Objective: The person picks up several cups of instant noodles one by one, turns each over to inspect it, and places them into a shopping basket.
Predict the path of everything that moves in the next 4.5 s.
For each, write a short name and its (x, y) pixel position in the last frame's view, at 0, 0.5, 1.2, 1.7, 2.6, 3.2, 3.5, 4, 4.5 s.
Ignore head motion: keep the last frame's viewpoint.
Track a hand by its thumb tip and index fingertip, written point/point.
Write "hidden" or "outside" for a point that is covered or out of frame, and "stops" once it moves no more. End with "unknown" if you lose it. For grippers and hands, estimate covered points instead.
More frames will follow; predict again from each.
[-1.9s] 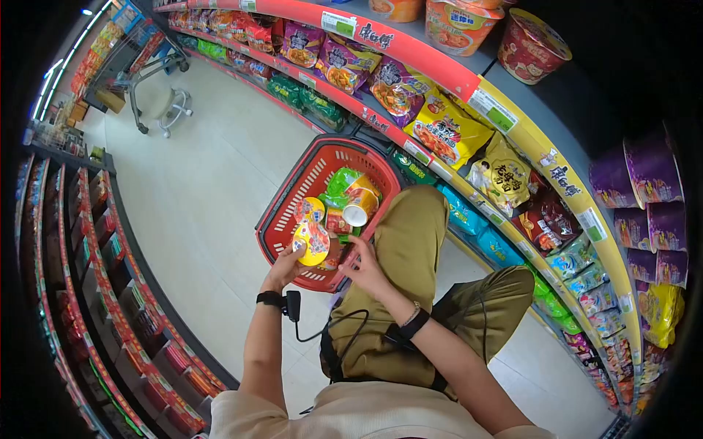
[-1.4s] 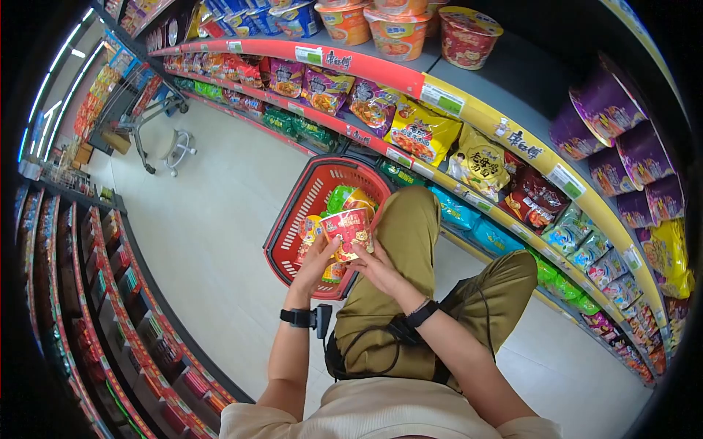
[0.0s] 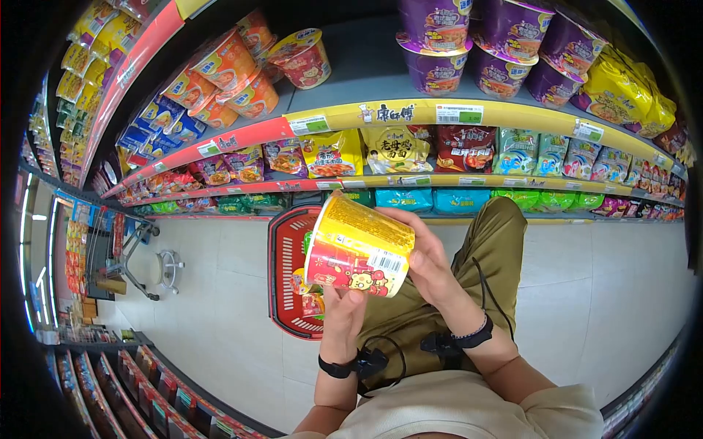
yellow and red instant noodle cup: (359, 246) (358, 241) (349, 236) (352, 230) (339, 184) (284, 31) (287, 33) (289, 20) (289, 20)
left hand: (354, 293)/(340, 242) (354, 283)/(341, 240) (344, 271)/(338, 239) (332, 266)/(337, 234) (300, 213)/(305, 185) (273, 59)/(252, 36) (301, 84)/(278, 68) (312, 72)/(279, 56) (283, 127)/(254, 109)
right hand: (407, 254)/(380, 210) (401, 244)/(378, 208) (376, 264)/(373, 209) (362, 277)/(382, 203) (350, 244)/(369, 145) (280, 51)/(300, 3) (279, 53)/(313, 6) (311, 58)/(342, 43) (323, 56)/(320, 37)

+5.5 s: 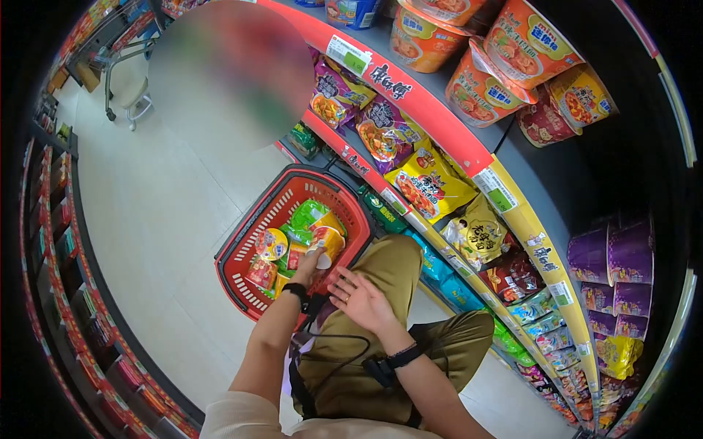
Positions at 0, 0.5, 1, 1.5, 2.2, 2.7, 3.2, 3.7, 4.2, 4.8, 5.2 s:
yellow and red instant noodle cup: (326, 243) (337, 281) (443, 313) (454, 344) (490, 319) (553, 160) (553, 153) (551, 151) (548, 151) (542, 155) (542, 155)
left hand: (327, 250)/(313, 252) (344, 312)/(310, 277) (420, 353)/(417, 314) (440, 383)/(459, 331) (464, 354)/(512, 303) (534, 204)/(549, 146) (525, 200)/(536, 133) (513, 201)/(522, 137) (509, 220)/(529, 169) (272, 258)/(259, 252) (290, 277)/(275, 286)
right hand: (360, 276)/(338, 269) (364, 283)/(356, 263) (474, 317)/(451, 293) (474, 331)/(449, 314) (504, 336)/(501, 294) (544, 180)/(568, 159) (552, 170)/(562, 152) (540, 177)/(560, 164) (543, 179)/(563, 164) (313, 278)/(302, 276) (302, 287)/(300, 285)

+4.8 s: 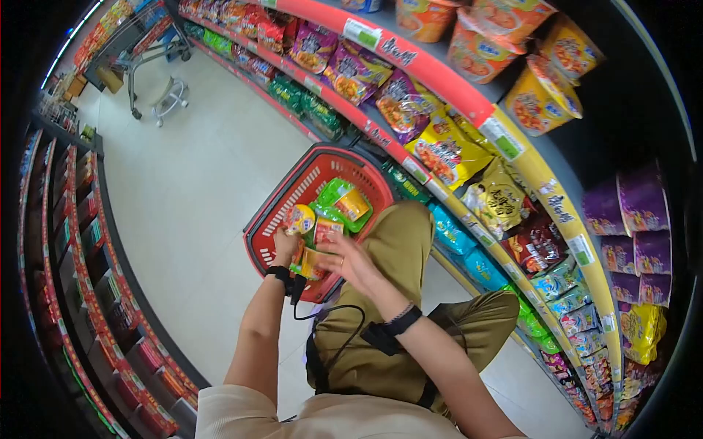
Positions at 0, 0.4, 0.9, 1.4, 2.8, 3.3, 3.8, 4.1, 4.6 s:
yellow and red instant noodle cup: (312, 263) (316, 260) (315, 263) (319, 253) (582, 67) (579, 69) (574, 65) stops
left hand: (299, 231)/(286, 227) (316, 253)/(301, 264) (311, 253)/(318, 260) (290, 248)/(313, 252) (563, 82)/(554, 48) (541, 108)/(538, 63) (596, 218)/(601, 214) (579, 191)/(585, 185) (605, 236)/(604, 184)
right hand: (337, 235)/(326, 236) (327, 251)/(325, 251) (329, 253)/(338, 248) (333, 255)/(335, 243) (567, 95)/(600, 81) (566, 106)/(605, 107) (603, 247)/(610, 242) (595, 254)/(604, 254) (595, 257)/(605, 257)

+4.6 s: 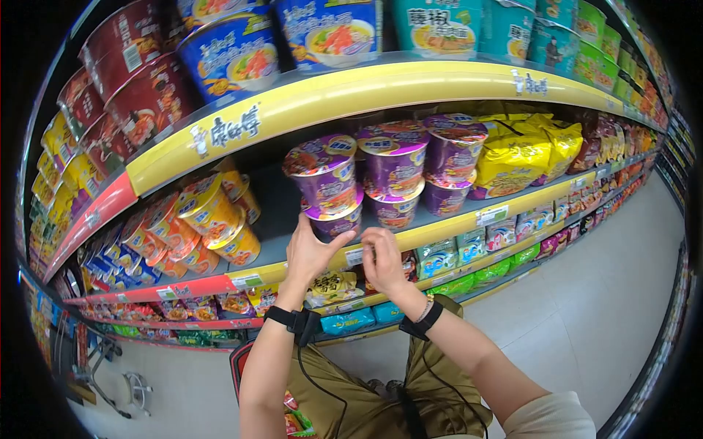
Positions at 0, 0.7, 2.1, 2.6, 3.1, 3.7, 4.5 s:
yellow and red instant noodle cup: hidden hidden hidden (274, 421) (284, 422) (278, 421) (303, 369)
left hand: (349, 232)/(313, 209) (351, 233)/(311, 208) (279, 328)/(261, 309) (280, 414)/(277, 424) (300, 422)/(277, 425) (281, 432)/(285, 430) (318, 394)/(275, 366)
right hand: (368, 245)/(368, 239) (433, 205)/(478, 186) (350, 282)/(350, 262) (286, 414)/(287, 416) (287, 412)/(288, 415) (291, 421)/(282, 397) (338, 358)/(318, 362)

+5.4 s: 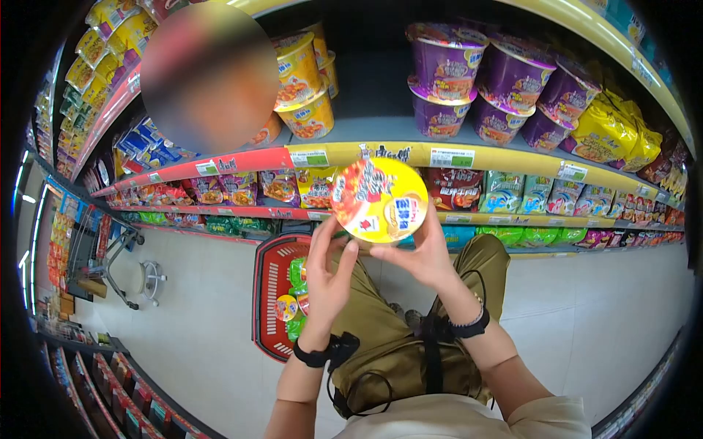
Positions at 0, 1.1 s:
yellow and red instant noodle cup: (379, 202) (367, 98)
left hand: (353, 246)/(338, 218) (322, 194)/(321, 177)
right hand: (374, 251)/(405, 186) (379, 156)/(376, 135)

